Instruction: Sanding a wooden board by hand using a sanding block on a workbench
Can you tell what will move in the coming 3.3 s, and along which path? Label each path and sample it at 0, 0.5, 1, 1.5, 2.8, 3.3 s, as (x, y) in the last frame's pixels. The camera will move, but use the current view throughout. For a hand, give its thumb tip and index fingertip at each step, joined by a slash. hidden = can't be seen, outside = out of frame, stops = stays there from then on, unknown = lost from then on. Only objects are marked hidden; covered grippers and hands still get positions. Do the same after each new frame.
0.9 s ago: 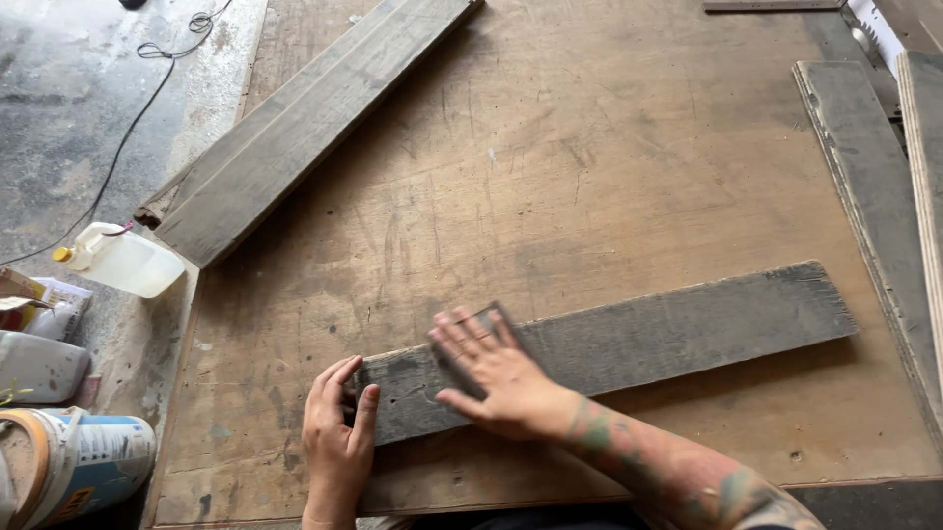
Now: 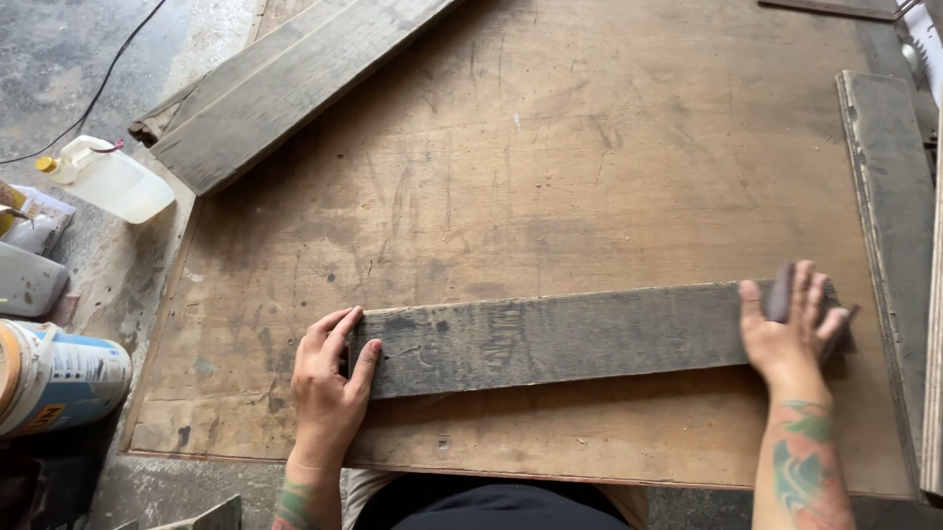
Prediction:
dark gray weathered wooden board: (597, 336) (617, 334) (622, 323) (603, 328) (616, 325) (622, 324)
dark sanding block: (790, 302) (505, 322) (452, 375) (670, 323) (503, 326) (503, 359)
right hand: (754, 277)/(806, 260) (448, 375)/(467, 290) (411, 456)/(383, 378) (626, 346)/(648, 278) (455, 382)/(466, 297) (458, 421)/(449, 340)

